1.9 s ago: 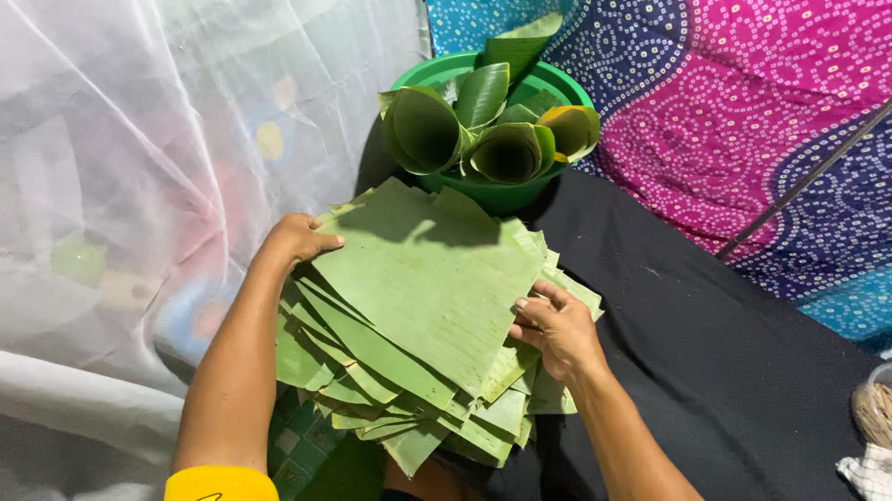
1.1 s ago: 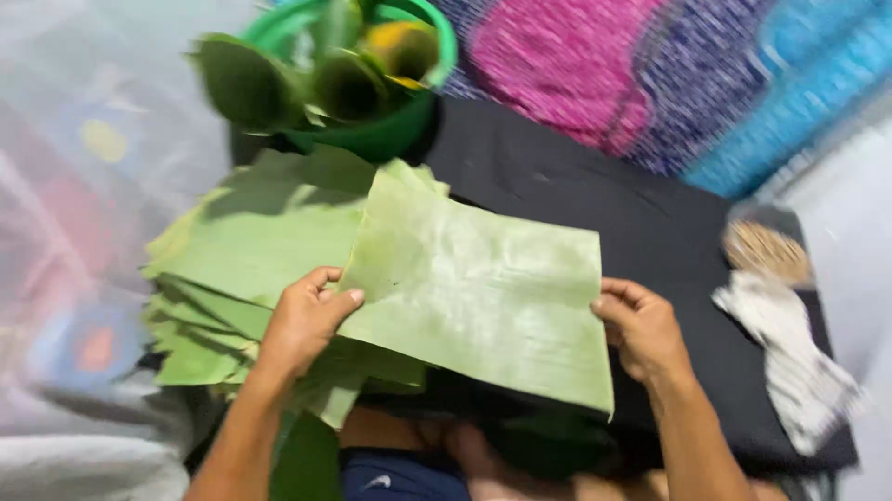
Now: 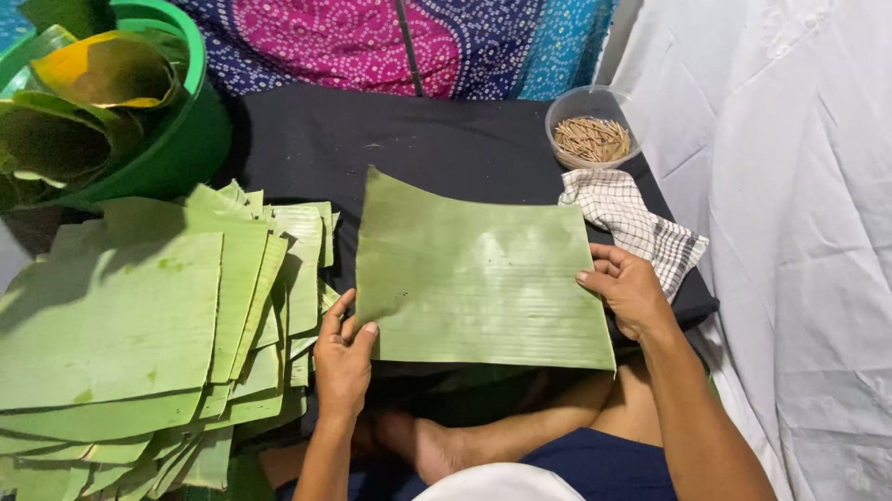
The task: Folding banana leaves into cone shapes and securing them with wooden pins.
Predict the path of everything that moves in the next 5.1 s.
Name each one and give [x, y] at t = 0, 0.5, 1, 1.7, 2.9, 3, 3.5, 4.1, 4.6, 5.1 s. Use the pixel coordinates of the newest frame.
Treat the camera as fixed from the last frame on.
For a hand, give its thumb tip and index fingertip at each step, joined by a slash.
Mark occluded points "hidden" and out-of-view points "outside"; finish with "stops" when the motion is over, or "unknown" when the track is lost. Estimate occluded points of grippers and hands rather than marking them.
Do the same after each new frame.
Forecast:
green banana leaf sheet: [477, 278] [481, 290] [448, 287] [479, 287] [484, 280] [490, 267] [521, 259] [492, 267] [507, 258] [485, 263]
white checkered cloth: [636, 228] [636, 228] [636, 228] [636, 228] [640, 214] [642, 186] [431, 266] [567, 223] [413, 290] [597, 259]
left hand: [373, 325]/[354, 289] [376, 313]/[339, 279] [433, 339]/[417, 305] [399, 339]/[373, 313] [398, 297]/[397, 274] [403, 278]/[405, 254] [410, 276]/[403, 255] [408, 286]/[394, 262] [406, 283]/[406, 272] [399, 285]/[392, 266]
right hand: [579, 276]/[578, 252] [585, 285]/[586, 265] [544, 330]/[529, 315] [529, 355]/[525, 331] [661, 219]/[668, 199] [670, 202]/[679, 175] [400, 281]/[402, 238] [538, 223]/[533, 192] [396, 286]/[393, 257] [586, 260]/[580, 231]

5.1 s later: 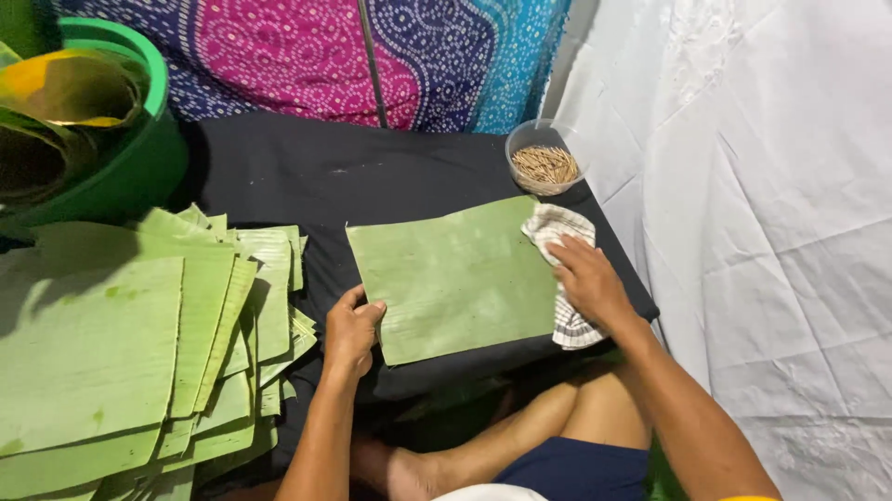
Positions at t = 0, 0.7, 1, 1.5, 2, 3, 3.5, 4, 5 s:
green banana leaf sheet: [464, 280] [460, 296] [446, 292] [486, 287] [489, 289] [455, 294] [439, 258] [458, 279] [461, 289]
white checkered cloth: [569, 270] [615, 254] [624, 246] [591, 227] [407, 297] [479, 291] [595, 259] [612, 261] [612, 261]
left hand: [381, 304]/[373, 286] [357, 320]/[370, 308] [356, 309]/[367, 299] [393, 308]/[395, 283] [384, 310]/[386, 296] [371, 306]/[371, 287] [348, 271]/[324, 225] [367, 328]/[387, 316] [449, 321]/[430, 281]
right hand: [559, 272]/[552, 245] [629, 243]/[631, 224] [642, 235]/[644, 216] [613, 216]/[618, 189] [390, 304]/[383, 275] [465, 295]/[469, 258] [603, 226]/[602, 209] [600, 222]/[545, 236] [536, 268]/[524, 250]

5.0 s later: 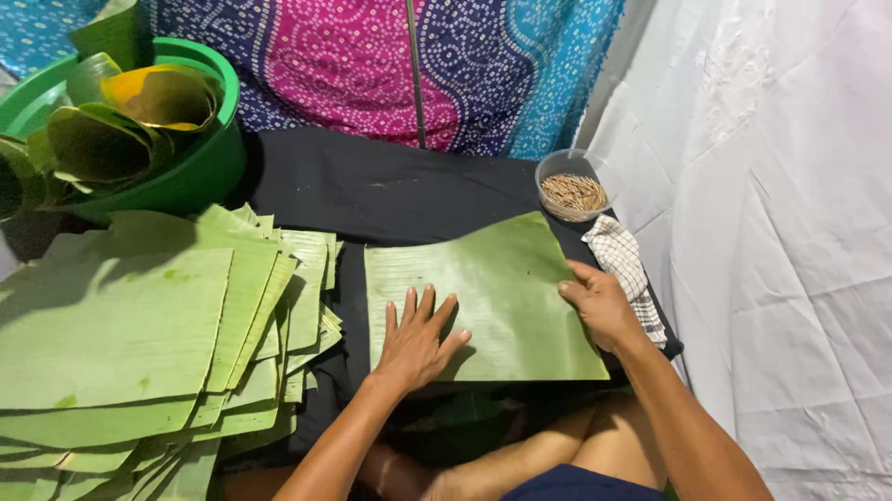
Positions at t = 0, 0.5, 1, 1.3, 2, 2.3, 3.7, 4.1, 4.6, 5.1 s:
green banana leaf sheet: [481, 306] [485, 307] [487, 309] [487, 312] [480, 313] [480, 316] [501, 306] [490, 330] stops
left hand: [467, 336]/[451, 296] [490, 291]/[478, 259] [484, 293]/[470, 262] [468, 276]/[464, 255] [463, 249]/[462, 243] [456, 267]/[480, 243] [456, 263]/[475, 244] [449, 288]/[473, 269] [453, 290]/[476, 272] [446, 291]/[462, 261]
right hand: [556, 292]/[545, 273] [558, 301]/[553, 262] [562, 302]/[556, 265] [570, 308]/[541, 274] [559, 320]/[532, 302] [553, 321]/[529, 305] [583, 262]/[568, 245] [563, 339]/[544, 325] [559, 329]/[549, 331] [538, 328]/[538, 313]

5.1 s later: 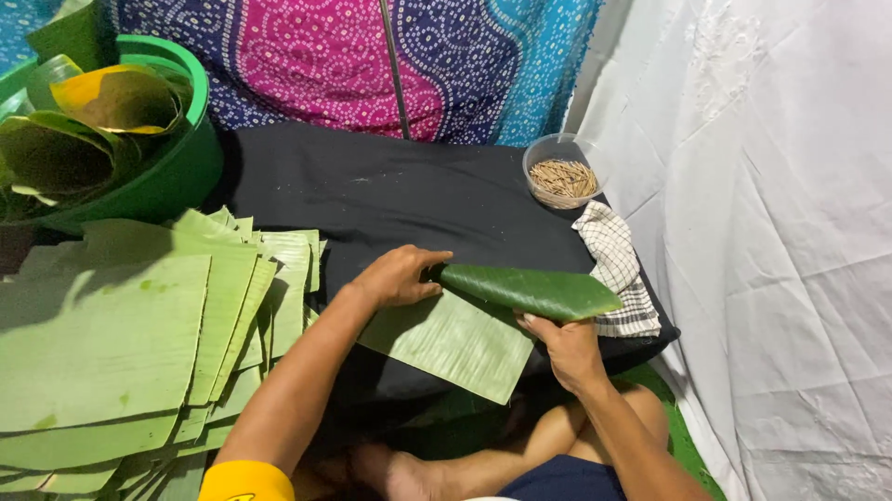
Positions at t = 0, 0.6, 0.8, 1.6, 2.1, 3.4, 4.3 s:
green banana leaf sheet: [485, 317] [483, 329] [485, 309] [483, 213] [475, 211] [424, 304] [428, 291]
left hand: [437, 282]/[452, 251] [439, 320]/[450, 289] [436, 314]/[443, 295] [468, 286]/[426, 247] [481, 315]/[472, 290] [384, 265]/[406, 273] [420, 321]/[427, 307]
right hand: [531, 316]/[530, 301] [541, 326]/[538, 310] [541, 313]/[541, 294] [493, 290]/[498, 250] [467, 304]/[499, 250] [490, 322]/[477, 291] [485, 320]/[476, 289]

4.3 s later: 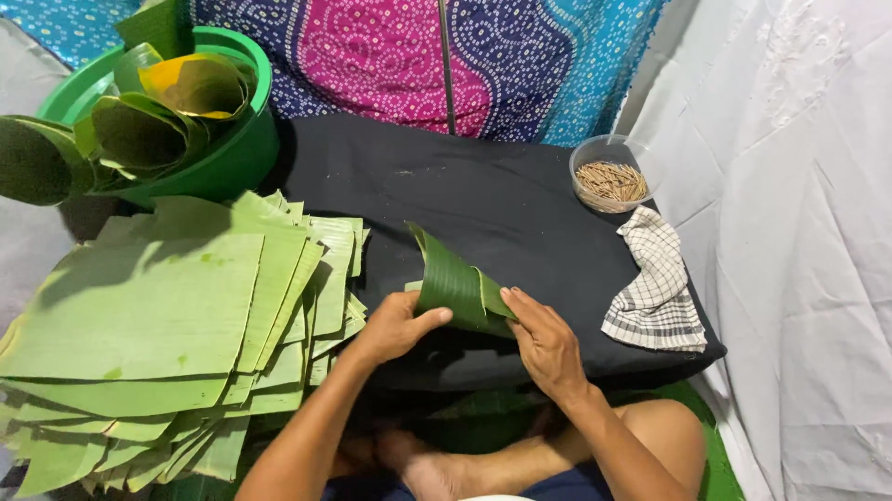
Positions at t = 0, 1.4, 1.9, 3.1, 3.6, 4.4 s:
green banana leaf sheet: [457, 289] [461, 303] [463, 275] [469, 278] [486, 240] [493, 260]
left hand: [447, 318]/[455, 305] [454, 315]/[454, 300] [475, 300]/[474, 281] [468, 317]/[475, 287] [494, 292]/[490, 267] [474, 290]/[450, 198]
right hand: [511, 323]/[505, 292] [569, 288]/[542, 292] [498, 342]/[512, 284] [478, 351]/[476, 288] [484, 312]/[486, 289] [484, 339]/[490, 298]

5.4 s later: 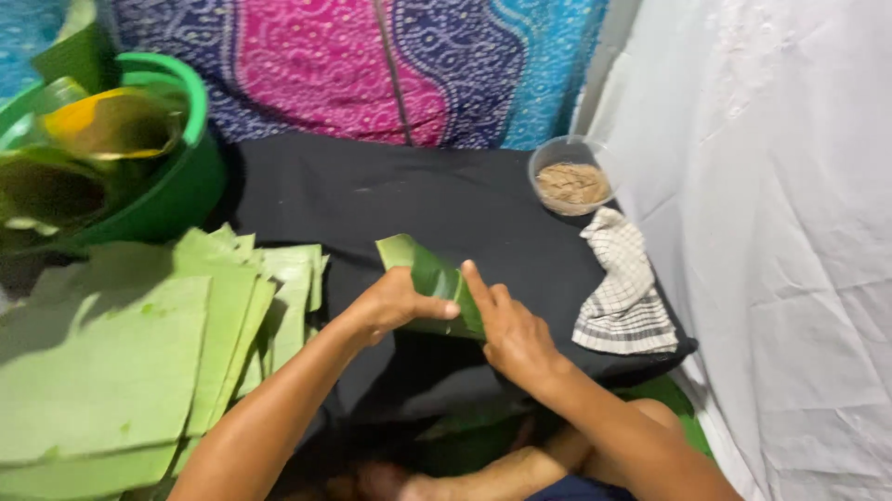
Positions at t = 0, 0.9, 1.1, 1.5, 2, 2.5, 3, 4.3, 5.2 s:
green banana leaf sheet: [440, 288] [508, 227] [508, 231] [509, 241] [507, 240] [506, 242] [504, 241] [488, 246] [428, 292]
small wooden pin: hidden hidden hidden hidden hidden hidden hidden [561, 195] [469, 311]
left hand: [453, 312]/[452, 295] [517, 241]/[514, 235] [515, 243]/[513, 236] [514, 252]/[513, 245] [513, 250]/[511, 244] [511, 253]/[508, 249] [510, 253]/[507, 248] [498, 259]/[496, 255] [446, 316]/[440, 307]
right hand: [488, 344]/[473, 265] [580, 196]/[574, 190] [580, 204]/[579, 199] [579, 192]/[576, 189] [577, 174]/[576, 167] [579, 205]/[576, 196] [573, 182]/[572, 177] [560, 200]/[560, 187] [482, 327]/[477, 309]

